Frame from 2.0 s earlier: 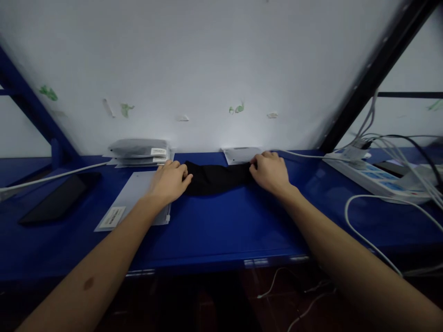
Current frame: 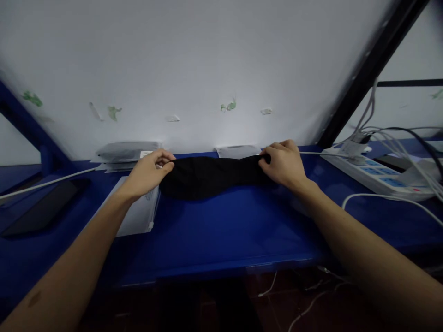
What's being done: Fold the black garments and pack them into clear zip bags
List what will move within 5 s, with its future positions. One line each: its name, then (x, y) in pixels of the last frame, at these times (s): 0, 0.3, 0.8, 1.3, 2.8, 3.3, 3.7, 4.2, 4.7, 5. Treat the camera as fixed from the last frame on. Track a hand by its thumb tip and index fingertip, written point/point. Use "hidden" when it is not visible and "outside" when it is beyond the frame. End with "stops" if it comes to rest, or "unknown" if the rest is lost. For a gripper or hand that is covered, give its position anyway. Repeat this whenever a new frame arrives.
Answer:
black garment: (213, 176) (217, 188) (220, 195) (220, 194) (219, 205) (218, 208) (219, 207) (222, 203) (223, 199) (223, 198)
left hand: (174, 163)/(176, 162) (178, 185)/(183, 196) (205, 187)/(201, 180) (198, 183)/(200, 176) (187, 164)/(187, 159) (199, 185)/(196, 176) (199, 185)/(197, 176) (201, 188)/(191, 193) (202, 188)/(196, 187) (203, 188)/(198, 187)
right hand: (263, 160)/(259, 156) (271, 180)/(263, 178) (238, 179)/(240, 178) (255, 175)/(250, 174) (258, 153)/(255, 150) (244, 174)/(241, 171) (246, 174)/(242, 172) (248, 173)/(246, 172) stops

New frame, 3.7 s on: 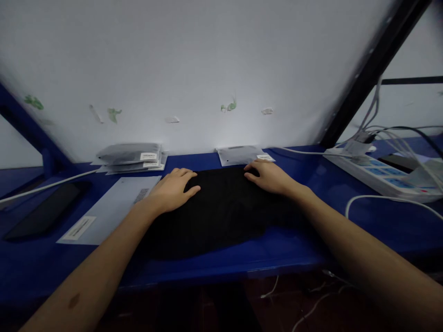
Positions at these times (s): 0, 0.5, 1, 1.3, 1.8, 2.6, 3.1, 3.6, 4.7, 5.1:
black garment: (220, 208) (223, 205) (224, 200) (224, 199) (225, 199) (225, 198) (219, 207) (217, 208) (216, 218) (216, 216)
left hand: (199, 186)/(198, 177) (201, 189)/(192, 194) (202, 189)/(197, 189) (203, 190)/(198, 189) (203, 189)/(201, 186) (203, 190)/(201, 184) (198, 186)/(187, 190) (187, 171)/(187, 173) (197, 182)/(195, 184) (194, 187)/(191, 186)
right hand: (247, 175)/(243, 172) (249, 174)/(247, 172) (251, 174)/(248, 172) (251, 174)/(248, 172) (250, 174)/(248, 171) (251, 173)/(249, 171) (243, 179)/(242, 175) (251, 165)/(248, 167) (251, 173)/(246, 177) (251, 178)/(244, 178)

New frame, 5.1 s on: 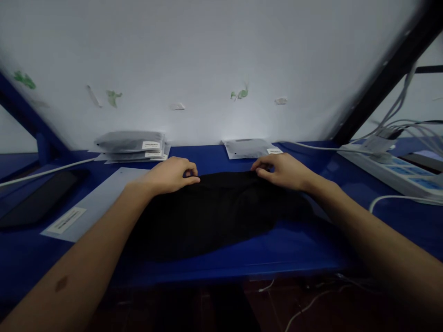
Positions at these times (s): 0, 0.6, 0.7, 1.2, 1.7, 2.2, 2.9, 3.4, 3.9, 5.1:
black garment: (220, 211) (219, 211) (219, 211) (219, 210) (219, 206) (223, 204) (213, 206) (212, 188) (212, 186) (215, 185)
left hand: (198, 180)/(195, 179) (198, 179)/(192, 179) (198, 179)/(192, 178) (197, 178)/(192, 178) (198, 176)/(195, 175) (179, 199)/(178, 198) (141, 249)/(149, 232) (144, 171)/(147, 172) (160, 177)/(160, 180) (162, 180)/(162, 178)
right hand: (260, 172)/(251, 172) (259, 171)/(251, 173) (259, 171)/(251, 173) (258, 171)/(251, 172) (258, 170)/(253, 173) (288, 177)/(283, 181) (313, 227)/(295, 225) (285, 170)/(278, 169) (265, 171)/(264, 170) (270, 169)/(268, 174)

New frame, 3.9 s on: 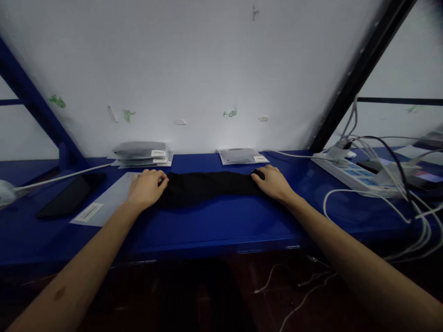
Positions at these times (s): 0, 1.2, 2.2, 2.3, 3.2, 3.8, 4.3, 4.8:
black garment: (210, 186) (212, 186) (211, 187) (211, 187) (211, 186) (209, 188) (207, 199) (234, 198)
left hand: (167, 179)/(166, 182) (168, 181)/(167, 180) (167, 182)/(167, 179) (167, 181)/(167, 179) (223, 210)/(220, 200) (242, 242)/(234, 229) (248, 255)/(237, 231) (252, 267)/(238, 243)
right hand: (253, 174)/(253, 173) (257, 172)/(257, 176) (256, 176)/(254, 176) (256, 176)/(254, 177) (257, 170)/(255, 168) (216, 151)/(215, 152) (201, 183)/(189, 178) (230, 178)/(223, 174)

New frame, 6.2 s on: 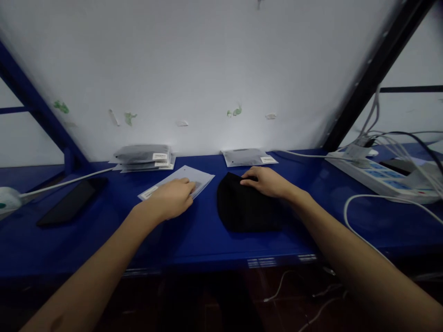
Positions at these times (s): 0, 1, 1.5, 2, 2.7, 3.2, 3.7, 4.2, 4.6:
black garment: (249, 205) (233, 209) (230, 211) (224, 203) (221, 194) (218, 186) (214, 184) (210, 180) (212, 178)
clear zip bag with barcode label: (180, 184) (195, 179) (200, 176) (206, 173) (207, 173) (208, 172) stops
left hand: (191, 196)/(192, 198) (211, 193)/(213, 197) (210, 178)/(210, 182) (207, 185)/(208, 181) (206, 189)/(207, 188) (207, 191)/(208, 191) (205, 185)/(206, 184) (198, 179)/(203, 178) (209, 188)/(197, 183)
right hand: (241, 182)/(239, 182) (227, 178)/(218, 177) (221, 193)/(213, 196) (216, 188)/(207, 186) (220, 183)/(216, 188) (217, 192)/(209, 190) (215, 191)/(209, 189) (215, 181)/(211, 188) (231, 180)/(226, 171)

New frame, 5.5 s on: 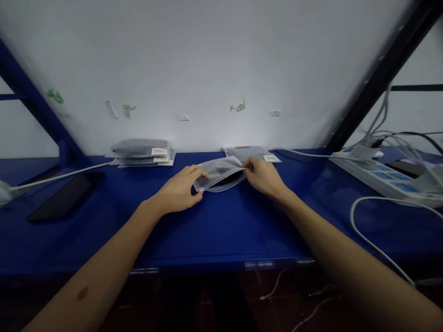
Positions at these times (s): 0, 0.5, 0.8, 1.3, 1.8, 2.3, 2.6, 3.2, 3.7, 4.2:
black garment: (219, 176) (215, 175) (213, 174) (208, 172) (192, 193) (195, 196) (198, 210) (192, 207) hidden hidden
clear zip bag with barcode label: (217, 172) (214, 167) (210, 166) (208, 172) (189, 193) (192, 195) (198, 210) (193, 209) (132, 141) (145, 144)
left hand: (200, 191)/(208, 180) (206, 179)/(208, 181) (200, 168)/(203, 173) (191, 158)/(189, 170) (212, 190)/(210, 169) (212, 183)/(207, 175) (190, 175)/(187, 180) (173, 169)/(174, 173) (123, 132)/(107, 130) (154, 141)/(148, 140)
right hand: (247, 169)/(242, 169) (210, 183)/(211, 179) (216, 172)/(218, 172) (243, 160)/(242, 161) (238, 170)/(235, 170) (239, 171)/(238, 175) (239, 172)/(238, 176) (235, 174)/(236, 179) stops

